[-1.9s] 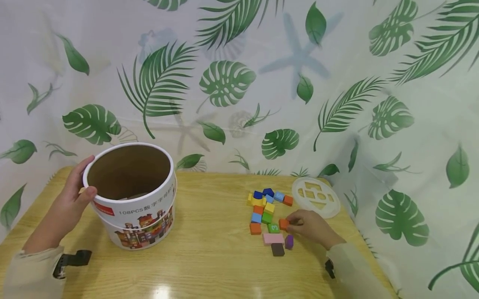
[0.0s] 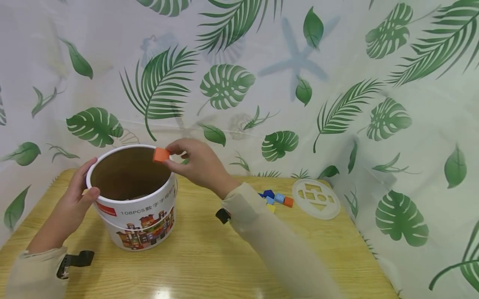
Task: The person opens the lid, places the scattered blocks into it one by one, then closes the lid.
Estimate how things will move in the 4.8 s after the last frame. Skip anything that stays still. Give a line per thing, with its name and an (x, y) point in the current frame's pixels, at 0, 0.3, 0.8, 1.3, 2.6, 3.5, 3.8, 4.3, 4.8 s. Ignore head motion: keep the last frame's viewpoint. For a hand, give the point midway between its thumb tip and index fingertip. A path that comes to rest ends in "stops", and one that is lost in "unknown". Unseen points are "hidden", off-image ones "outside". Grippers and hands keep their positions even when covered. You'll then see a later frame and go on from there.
orange block: (161, 155) (128, 168) (124, 179) hidden hidden hidden hidden hidden hidden
right hand: (180, 158) (151, 168) (147, 177) (146, 177) (275, 173) (293, 196) (293, 200) (294, 198) (292, 194)

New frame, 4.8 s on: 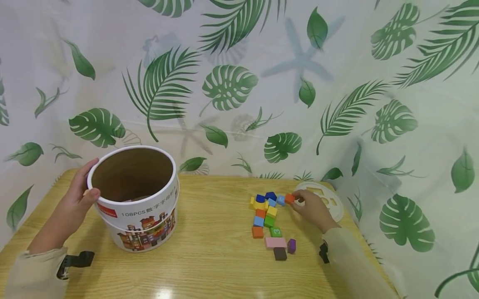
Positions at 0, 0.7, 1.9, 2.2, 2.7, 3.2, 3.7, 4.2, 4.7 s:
orange block: (290, 199) (264, 177) (125, 171) (125, 176) hidden hidden hidden hidden hidden
right hand: (294, 196) (270, 177) (147, 171) (148, 176) (146, 175) (148, 174) (150, 175) (228, 187) (295, 226)

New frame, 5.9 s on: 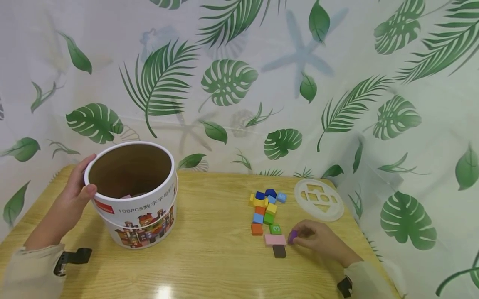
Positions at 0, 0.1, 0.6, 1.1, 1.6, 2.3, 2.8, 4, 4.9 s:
purple block: (293, 237) (294, 231) (260, 191) (190, 161) (126, 165) (128, 173) hidden hidden hidden
right hand: (295, 228) (296, 223) (268, 185) (206, 160) (145, 165) (146, 171) (146, 167) (282, 179) (288, 195)

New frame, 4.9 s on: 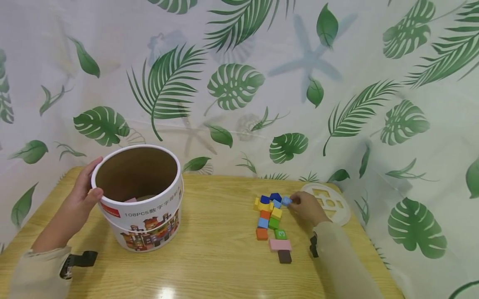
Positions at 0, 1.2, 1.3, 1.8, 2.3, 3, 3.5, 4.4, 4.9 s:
light blue block: (287, 201) (291, 186) (288, 185) (273, 185) (225, 175) (133, 166) (128, 176) hidden hidden
right hand: (293, 199) (295, 184) (293, 183) (279, 182) (238, 172) (159, 164) (153, 173) (153, 171) (197, 175)

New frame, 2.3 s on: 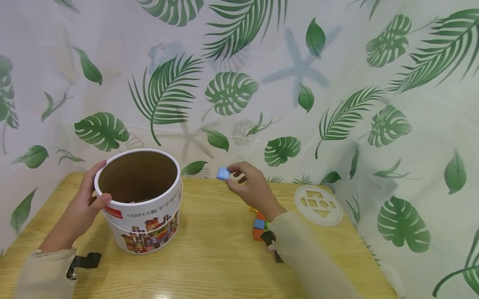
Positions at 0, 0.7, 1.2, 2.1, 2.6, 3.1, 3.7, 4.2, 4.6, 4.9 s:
light blue block: (223, 174) (138, 167) (132, 177) hidden hidden hidden hidden hidden hidden hidden
right hand: (235, 173) (159, 166) (153, 175) (153, 173) (196, 176) (275, 182) (279, 202) (278, 204) (278, 204) (282, 201)

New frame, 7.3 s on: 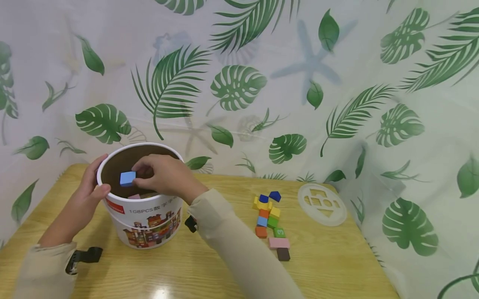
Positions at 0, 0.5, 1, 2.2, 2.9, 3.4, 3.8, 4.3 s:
light blue block: (127, 179) (133, 191) hidden hidden hidden hidden hidden hidden
pink rectangular block: (279, 243) (279, 243) (279, 243) (279, 243) (280, 243) (280, 242) (283, 234) (276, 204)
right hand: (151, 176) (151, 176) (151, 174) (277, 211) (290, 235) (291, 234) (293, 227) (288, 202)

